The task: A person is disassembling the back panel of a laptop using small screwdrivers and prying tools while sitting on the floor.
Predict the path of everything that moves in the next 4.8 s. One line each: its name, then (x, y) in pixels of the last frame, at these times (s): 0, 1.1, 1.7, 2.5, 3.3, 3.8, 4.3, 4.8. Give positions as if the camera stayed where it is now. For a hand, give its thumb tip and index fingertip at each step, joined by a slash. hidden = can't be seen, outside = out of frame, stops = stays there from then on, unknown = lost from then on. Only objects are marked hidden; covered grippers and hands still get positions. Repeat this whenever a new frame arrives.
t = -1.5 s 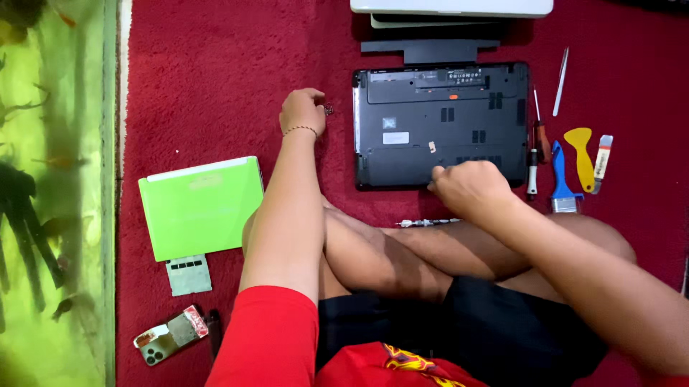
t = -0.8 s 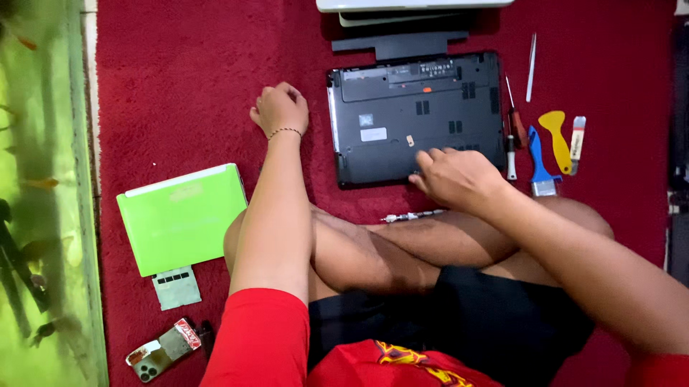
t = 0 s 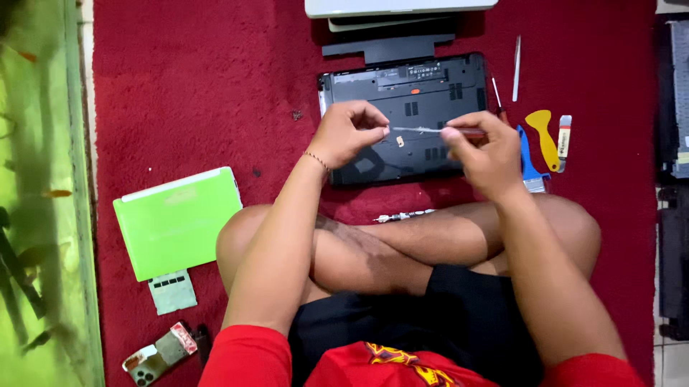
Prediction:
slim precision screwdriver with silver shaft: (441, 131) (448, 142) (528, 148) (508, 153) (509, 156) (500, 158) (508, 155) (511, 156)
tiny screw: (388, 128) (401, 143) hidden hidden hidden hidden hidden hidden
left hand: (387, 134)/(389, 123) (395, 149)/(397, 138) (437, 177)/(452, 154) (460, 177)/(478, 164) (458, 182)/(478, 166) (464, 176)/(482, 167) (467, 178)/(485, 171) (461, 183)/(472, 174)
right hand: (445, 130)/(448, 122) (453, 141)/(460, 136) (525, 154)/(537, 148) (507, 156)/(518, 151) (507, 160)/(519, 155) (499, 158)/(506, 157) (510, 157)/(519, 151) (515, 153)/(530, 157)

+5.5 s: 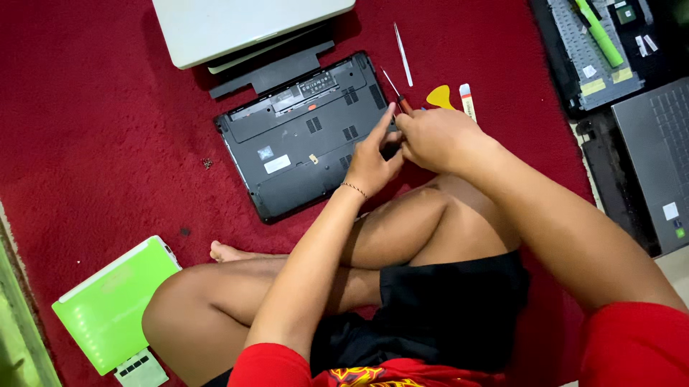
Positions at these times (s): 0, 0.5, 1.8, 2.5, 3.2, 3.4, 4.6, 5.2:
slim precision screwdriver with silver shaft: (398, 134) (397, 134) (403, 135) (402, 139) (403, 141) (408, 139) (411, 141) (328, 147)
left hand: (405, 150)/(392, 102) (418, 157)/(395, 93) (389, 174)/(399, 139) (389, 175)/(399, 140) (389, 178)/(400, 142) (390, 178)/(400, 141) (381, 177)/(386, 144) (198, 175)/(198, 166)
right hand: (403, 143)/(407, 126) (397, 143)/(407, 129) (408, 142)/(409, 130) (411, 150)/(420, 138) (406, 147)/(413, 135) (408, 148)/(415, 131) (413, 152)/(414, 139) (334, 159)/(336, 144)

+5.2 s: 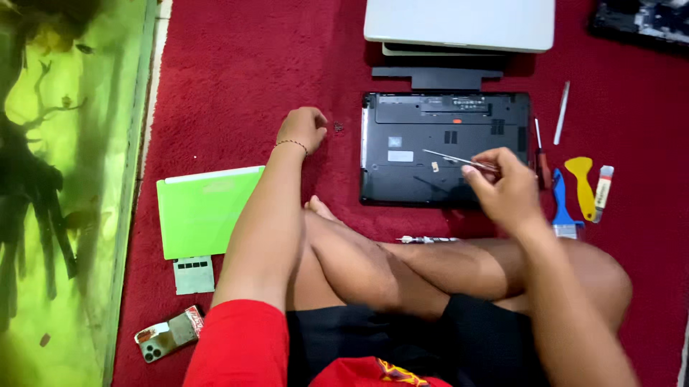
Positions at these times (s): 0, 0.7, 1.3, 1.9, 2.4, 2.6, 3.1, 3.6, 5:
slim precision screwdriver with silver shaft: (465, 161) (445, 155) (448, 154) (460, 137) (496, 132) (505, 135) (497, 135) (496, 134) (463, 126)
tiny screw: hidden hidden hidden (387, 119) (382, 120) hidden hidden hidden (411, 118)
left hand: (323, 131)/(326, 123) (337, 129)/(343, 126) (337, 130)/(340, 122) (383, 121)/(384, 112) (379, 124)/(383, 118) (390, 139)/(395, 128) (437, 146)/(438, 152) (407, 109)/(405, 116) (406, 113)/(408, 129)
right hand: (466, 174)/(475, 162) (446, 162)/(451, 156) (449, 160)/(455, 155) (470, 149)/(473, 134) (512, 133)/(511, 127) (512, 138)/(516, 132) (506, 137)/(510, 132) (506, 136)/(509, 131) (473, 121)/(478, 118)

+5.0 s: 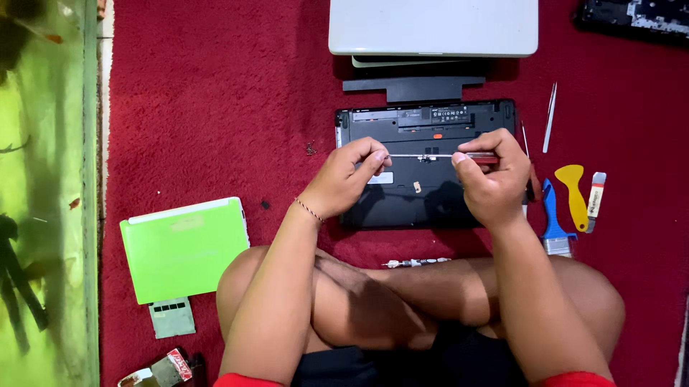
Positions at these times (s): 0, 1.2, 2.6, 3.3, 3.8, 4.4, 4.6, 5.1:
slim precision screwdriver with silver shaft: (447, 157) (376, 190) (325, 190) (330, 188) (323, 189) (329, 186) stops
left hand: (382, 151)/(386, 167) (332, 194)/(331, 195) (331, 209)/(329, 179) (343, 199)/(340, 191) (342, 201)/(342, 193) (345, 198)/(347, 194) stops
right hand: (458, 151)/(463, 149) (376, 190)/(380, 184) (324, 195)/(334, 180) (339, 184)/(346, 186) (338, 184)/(344, 190) (343, 200)/(337, 187) (340, 190)/(349, 186) (337, 199)/(342, 182)

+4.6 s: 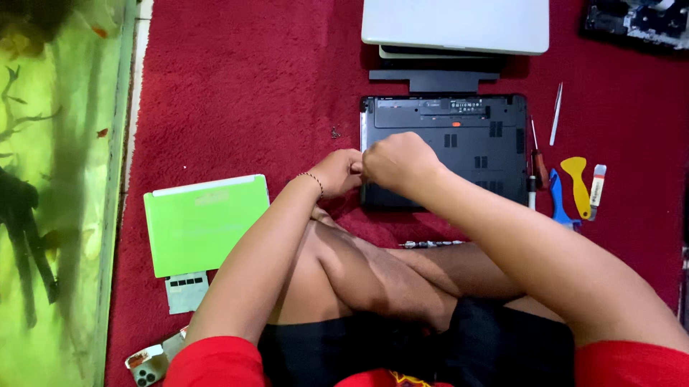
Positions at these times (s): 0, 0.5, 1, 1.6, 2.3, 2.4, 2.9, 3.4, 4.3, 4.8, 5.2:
slim precision screwdriver with silver shaft: (360, 166) (362, 163) (362, 163) (360, 167) (389, 182) (394, 184) (418, 197) (480, 162) (478, 169) (489, 167) (467, 170)
tiny screw: hidden hidden hidden hidden hidden hidden hidden (423, 157) (431, 166) (448, 167) (442, 175)
left hand: (369, 183)/(367, 181) (370, 181)/(372, 178) (370, 181)/(373, 179) (369, 183)/(362, 181) (329, 148)/(331, 135) (335, 141)/(338, 130) (343, 131)/(339, 130) (421, 160)/(422, 155) (428, 166)/(428, 166) (421, 179)/(428, 151) (419, 206)/(429, 176)
right hand: (371, 167)/(380, 165) (368, 175)/(373, 160) (376, 170)/(373, 164) (375, 163)/(381, 164) (386, 174)/(379, 173) (384, 174)/(379, 171) (416, 203)/(418, 198) (491, 163)/(495, 158) (483, 171)/(487, 166) (486, 169)/(493, 162) (467, 171)/(477, 170)

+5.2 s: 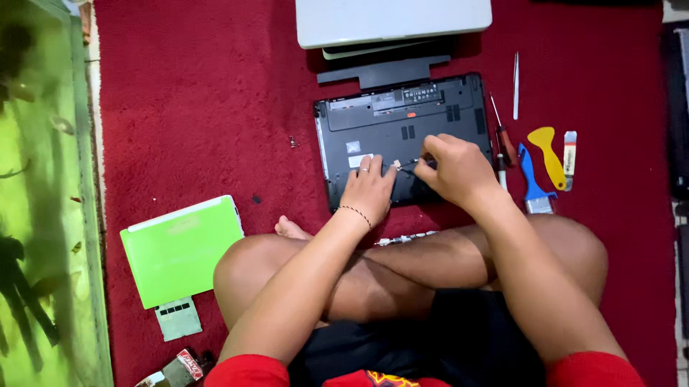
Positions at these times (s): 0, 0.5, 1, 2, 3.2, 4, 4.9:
slim precision screwdriver with silver shaft: (420, 160) (414, 163) (399, 164) stops
left hand: (386, 201)/(392, 169) (385, 201)/(392, 169) (398, 179)/(398, 146) (413, 158)/(407, 112) (407, 162)/(413, 151) (407, 168)/(410, 157) (414, 165)/(408, 162)
right hand: (421, 161)/(430, 158) (416, 163)/(424, 160) (395, 162)/(415, 152) (404, 151)/(415, 149) (403, 154)/(415, 147) (408, 150)/(416, 143) (406, 157)/(419, 153)

